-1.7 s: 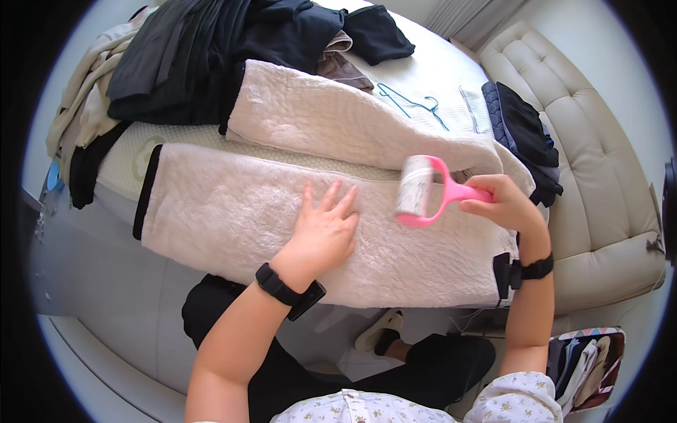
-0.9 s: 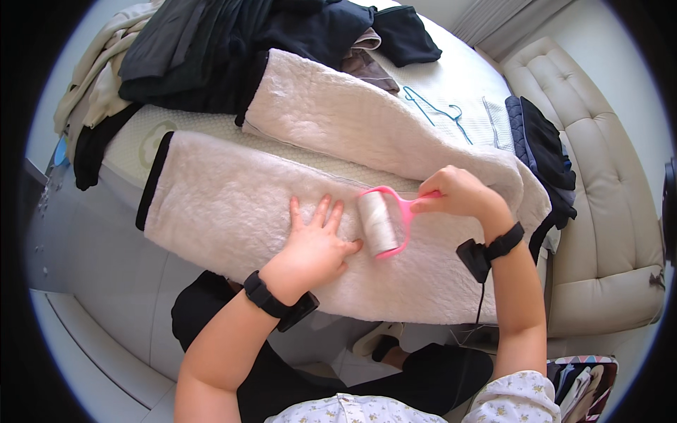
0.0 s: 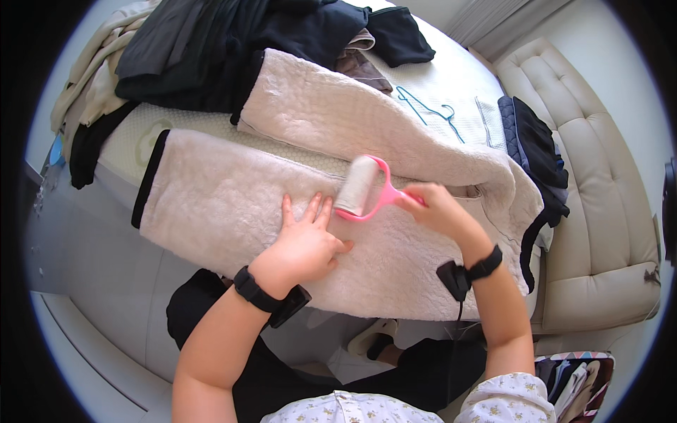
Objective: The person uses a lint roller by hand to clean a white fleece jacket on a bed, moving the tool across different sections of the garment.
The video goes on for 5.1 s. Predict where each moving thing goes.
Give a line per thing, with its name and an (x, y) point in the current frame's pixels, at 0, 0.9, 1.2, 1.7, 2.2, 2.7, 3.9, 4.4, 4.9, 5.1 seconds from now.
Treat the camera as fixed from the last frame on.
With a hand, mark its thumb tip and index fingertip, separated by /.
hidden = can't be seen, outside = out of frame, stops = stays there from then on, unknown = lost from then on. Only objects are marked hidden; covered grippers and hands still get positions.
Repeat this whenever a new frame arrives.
pink lint roller: (372, 191) (386, 202) (416, 201) (387, 245) (375, 240) (365, 240) (364, 264) (391, 279) (446, 327) (366, 318)
left hand: (330, 263)/(347, 246) (323, 259)/(341, 245) (318, 258)/(325, 255) (315, 262)/(324, 257) (314, 265)/(326, 260) (303, 263)/(318, 258) (297, 257)/(302, 254) (289, 262)/(302, 254) (302, 273)/(325, 262) (316, 280)/(340, 259)
right hand: (396, 201)/(404, 206) (404, 228)/(401, 220) (438, 228)/(431, 219) (407, 268)/(404, 259) (388, 270)/(384, 264) (379, 268)/(373, 260) (398, 279)/(396, 274) (416, 289)/(415, 284) (463, 345)/(467, 333) (391, 337)/(402, 329)

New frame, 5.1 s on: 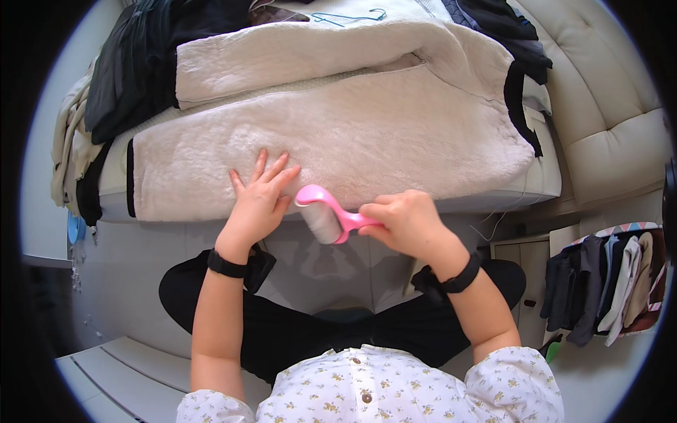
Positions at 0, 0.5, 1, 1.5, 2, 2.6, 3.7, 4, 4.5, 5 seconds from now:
pink lint roller: (333, 217) (362, 212) (364, 212) (388, 233) (358, 231) (401, 220) (351, 196) (488, 193) (393, 160) (336, 149)
left hand: (281, 199)/(295, 170) (281, 199)/(297, 171) (278, 197)/(294, 171) (278, 196)/(293, 171) (279, 196)/(296, 169) (274, 195)/(292, 171) (260, 169)/(268, 147) unknown
right hand: (370, 231)/(379, 219) (387, 233)/(393, 218) (386, 232)/(397, 221) (411, 257)/(424, 248) (378, 251)/(389, 241) (417, 245)/(425, 233) (376, 199)/(383, 195) (507, 196)/(511, 193) (418, 156)/(425, 154) (358, 148)/(364, 147)

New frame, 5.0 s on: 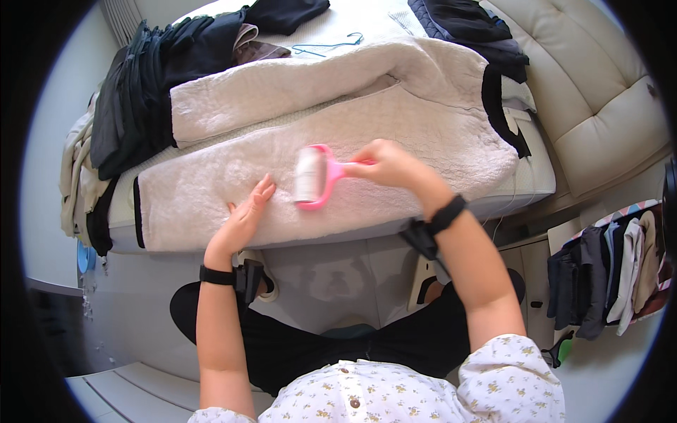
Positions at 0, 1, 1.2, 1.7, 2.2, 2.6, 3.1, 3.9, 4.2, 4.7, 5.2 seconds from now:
pink lint roller: (324, 174) (371, 167) (388, 170) (399, 153) (423, 167) (283, 180) (453, 159) (398, 103) (291, 141) (291, 136) (423, 109)
left hand: (256, 193)/(266, 176) (334, 245)/(353, 209) (331, 248)/(352, 209) (334, 252)/(358, 213) (329, 274)/(349, 225) (325, 283)/(341, 241) (326, 254)/(331, 216) (301, 225)/(289, 191) (301, 227)/(288, 190) (304, 227)/(291, 188) (304, 227)/(293, 186)
right hand: (343, 172)/(351, 170) (403, 174)/(404, 168) (417, 177)/(419, 168) (434, 165)/(431, 156) (453, 168)/(451, 163) (313, 184)/(315, 175) (473, 149)/(489, 159) (399, 92)/(423, 87) (303, 120)/(332, 117) (295, 120)/(325, 116) (429, 97)/(449, 90)

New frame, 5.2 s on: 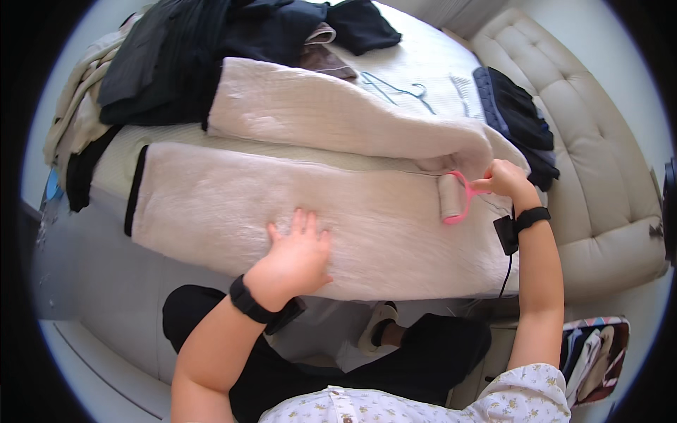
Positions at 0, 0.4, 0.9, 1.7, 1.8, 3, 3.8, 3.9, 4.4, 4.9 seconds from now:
pink lint roller: (460, 195) (424, 189) (452, 180) (401, 184) (371, 189) (449, 215) (377, 239) (418, 243) (451, 269) (439, 276)
left hand: (322, 279)/(320, 232) (322, 268)/(310, 238) (327, 272)/(312, 245) (327, 271)/(313, 242) (323, 271)/(309, 243) (325, 268)/(311, 240) (316, 267)/(311, 238) (318, 266)/(313, 238) (310, 263)/(308, 235) (298, 259)/(303, 230)
right hand: (471, 188)/(488, 186) (439, 179)/(458, 179) (459, 166)/(476, 161) (409, 166)/(430, 154) (381, 171)/(404, 164) (462, 207)/(482, 213) (395, 235)/(413, 240) (435, 242)/(449, 246) (465, 273)/(478, 275) (456, 281)/(466, 277)

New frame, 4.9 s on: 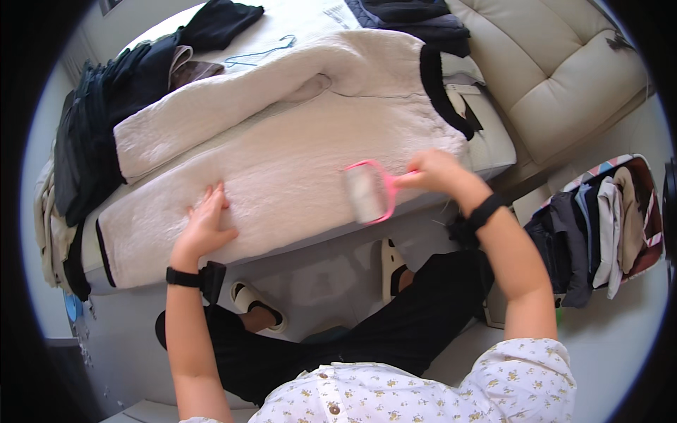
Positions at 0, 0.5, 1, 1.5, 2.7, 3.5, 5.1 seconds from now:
pink lint roller: (377, 189) (454, 163) (420, 152) (495, 137) (450, 176) (461, 154) (450, 160)
left hand: (232, 235)/(224, 209) (239, 226)/(231, 196) (321, 222)/(312, 168) (322, 225)/(313, 170) unknown
right hand: (395, 186)/(412, 178) (464, 162)/(485, 157) (431, 141)/(451, 137) (507, 139)/(524, 144) (470, 189)/(466, 172) (484, 157)/(478, 153) (478, 154)/(469, 152)

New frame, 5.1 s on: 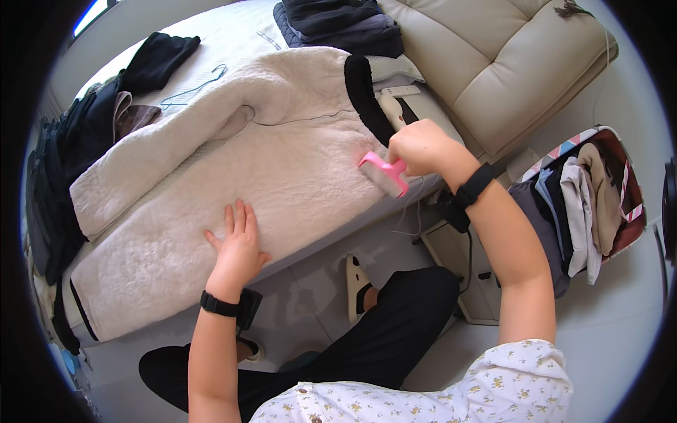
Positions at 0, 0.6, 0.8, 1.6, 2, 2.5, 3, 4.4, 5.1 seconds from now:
pink lint roller: (385, 173) (387, 168) (380, 175) (363, 202) (325, 193) (406, 126) (421, 146) (366, 178) (331, 130)
right hand: (415, 161)/(405, 161) (408, 152)/(403, 153) (405, 161)/(393, 160) (406, 209)/(387, 189) (366, 226)/(356, 195) (414, 171)/(418, 150) (443, 177)/(439, 168) (385, 202)/(382, 176) (345, 138)/(351, 138)

